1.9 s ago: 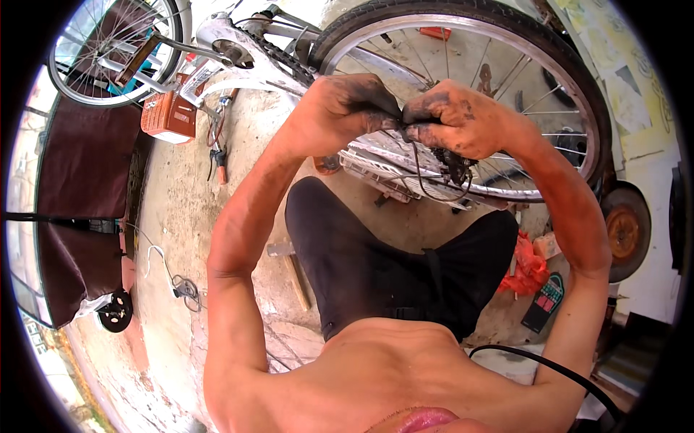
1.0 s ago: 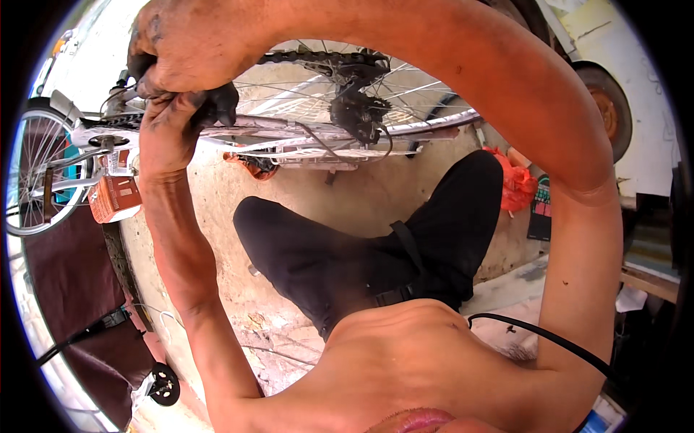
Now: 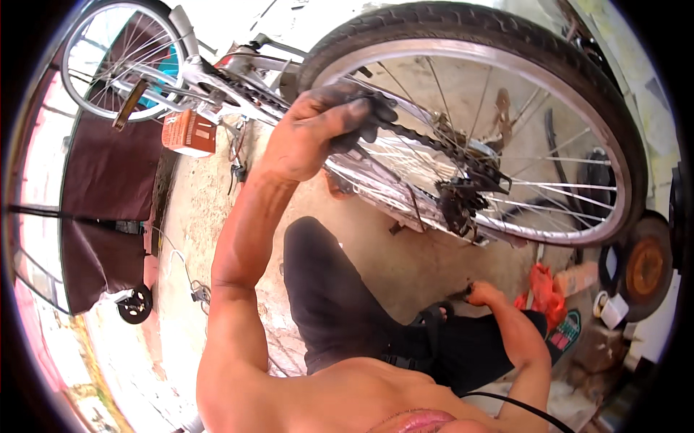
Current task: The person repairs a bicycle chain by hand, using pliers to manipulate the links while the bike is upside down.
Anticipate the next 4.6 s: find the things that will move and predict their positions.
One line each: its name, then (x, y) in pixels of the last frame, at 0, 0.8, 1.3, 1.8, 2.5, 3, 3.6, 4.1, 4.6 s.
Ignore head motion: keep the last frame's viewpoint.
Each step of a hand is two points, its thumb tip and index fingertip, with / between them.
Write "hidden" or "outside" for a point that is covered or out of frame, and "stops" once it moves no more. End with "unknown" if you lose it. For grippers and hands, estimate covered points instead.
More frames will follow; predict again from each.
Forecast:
black bicycle chain: (412, 134) (394, 124) (400, 127) (392, 127) (387, 126) (387, 127) (391, 123) (384, 123) (383, 122)
yellow and green pliers: (458, 294) (472, 290) (448, 280) (413, 238) (411, 220) (428, 208) (429, 207) (412, 208) (396, 226)
left hand: (356, 108)/(378, 114) (353, 100)/(370, 102) (364, 101)/(378, 99) (360, 99)/(377, 104) (362, 101)/(374, 110) (360, 102)/(373, 114) (366, 96)/(379, 103) (366, 97)/(380, 107) (354, 91)/(371, 100)
right hand: (466, 300)/(470, 293) (485, 292)/(487, 288) (462, 292)/(469, 282) (442, 289)/(420, 265) (446, 285)/(438, 272) (432, 272)/(436, 256) (441, 257)/(439, 235) (454, 247)/(451, 225) (426, 282)/(411, 243)

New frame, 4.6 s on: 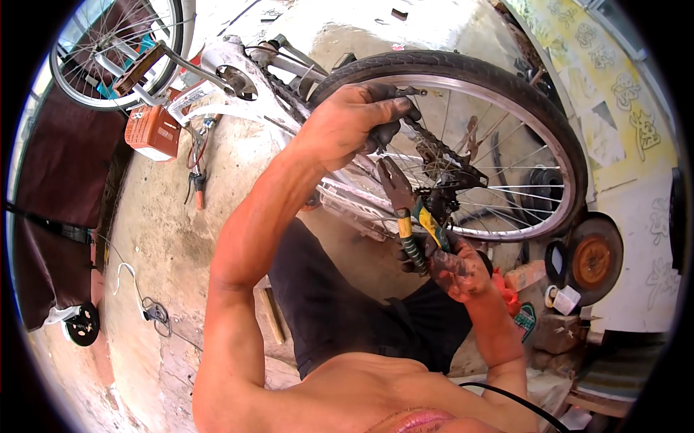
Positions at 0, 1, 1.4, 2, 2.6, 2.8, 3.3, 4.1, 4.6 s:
black bicycle chain: (421, 130) (414, 123) (411, 120) (406, 120) (391, 110) (390, 110) (387, 111) (386, 111) (404, 128)
yellow and green pliers: (411, 215) (406, 206) (407, 202) (407, 194) (395, 187) (392, 187) (398, 177) (398, 183) (397, 244)
left hand: (405, 103)/(411, 112) (395, 89)/(404, 101) (391, 84)/(401, 97) (387, 82)/(395, 94) (358, 71)/(374, 84) (358, 72)/(373, 86) (355, 72)/(368, 84) (358, 76)/(371, 88) (383, 109)/(394, 113)
right hand: (439, 258)/(421, 230) (441, 241)/(411, 218) (439, 230)/(410, 219) (444, 219)/(410, 213) (438, 202)/(403, 217) (432, 204)/(398, 208) (424, 211)/(413, 202) (410, 226)/(415, 201) (406, 267)/(402, 258)

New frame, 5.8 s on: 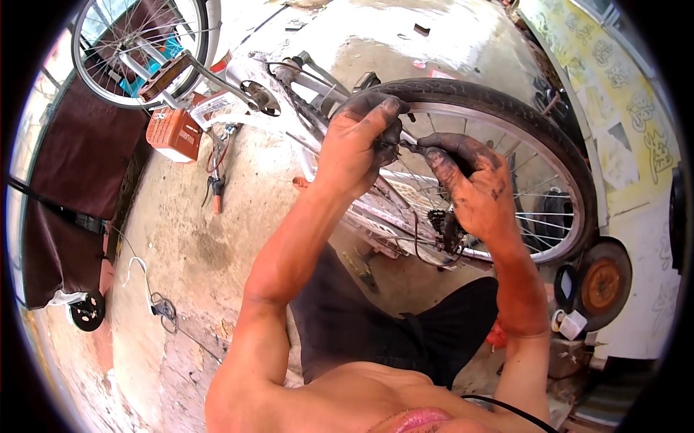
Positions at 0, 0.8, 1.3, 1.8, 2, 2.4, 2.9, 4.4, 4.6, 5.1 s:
black bicycle chain: (410, 145) (407, 148) (425, 148) (440, 164) (443, 166) (440, 168) (438, 167) (442, 189) (442, 194) (434, 199)
left hand: (390, 102)/(403, 107) (393, 98)/(399, 99) (412, 134)/(415, 129) (425, 172)/(431, 156) (423, 170)/(428, 159) (426, 175)/(427, 164) (428, 176)/(425, 164) (421, 189)/(428, 182) (421, 194)/(428, 185) (419, 202)/(423, 191)
right hand: (434, 154)/(431, 149) (409, 162)/(418, 142) (421, 159)/(429, 143) (452, 175)/(457, 164) (456, 178)/(461, 168) (451, 177)/(454, 165) (449, 176)/(452, 167) (457, 206)/(461, 199) (453, 209)/(459, 201) (448, 212)/(451, 204)

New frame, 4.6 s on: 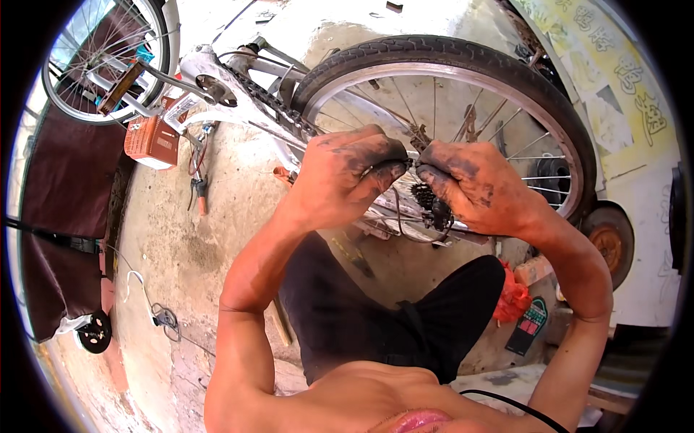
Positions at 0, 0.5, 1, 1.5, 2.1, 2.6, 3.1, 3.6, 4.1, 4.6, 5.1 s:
black bicycle chain: (413, 163) (405, 169) (405, 172) (401, 174) (404, 176) (408, 163) (409, 161) (413, 150) (412, 164) stops
left hand: (390, 166)/(396, 155) (387, 175)/(391, 162) (389, 179)/(388, 169) (387, 182)/(384, 172) (382, 181)/(391, 171) (391, 166)/(393, 155) (389, 169)/(392, 158) (392, 160)/(394, 153) (387, 177)/(403, 159) (393, 169)/(398, 159) (390, 164)/(395, 155)
right hand: (429, 179)/(434, 169) (423, 183)/(426, 173) (421, 184)/(425, 173) (416, 190)/(420, 181) (416, 186)/(421, 179) (420, 172)/(424, 168) (424, 173)/(426, 170) (423, 166)/(429, 162) (429, 169)/(425, 161) (421, 171)/(429, 165) (432, 165)/(430, 154)

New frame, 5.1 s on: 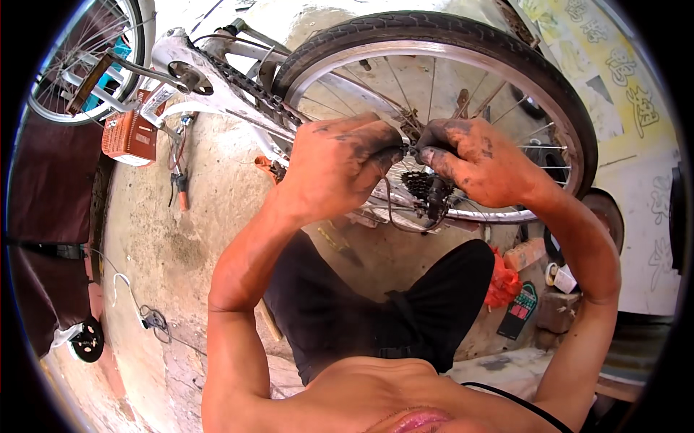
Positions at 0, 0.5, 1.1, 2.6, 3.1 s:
black bicycle chain: (410, 149) (410, 145) (403, 151) (398, 141) (289, 112)
left hand: (387, 153)/(392, 142) (382, 154)/(390, 145) (381, 158)/(388, 147) (383, 146)/(386, 135) (368, 148)/(365, 143)
right hand: (432, 154)/(429, 142) (429, 153)/(427, 141) (421, 163)/(420, 149) (420, 150)/(422, 142) (491, 206)/(490, 199)

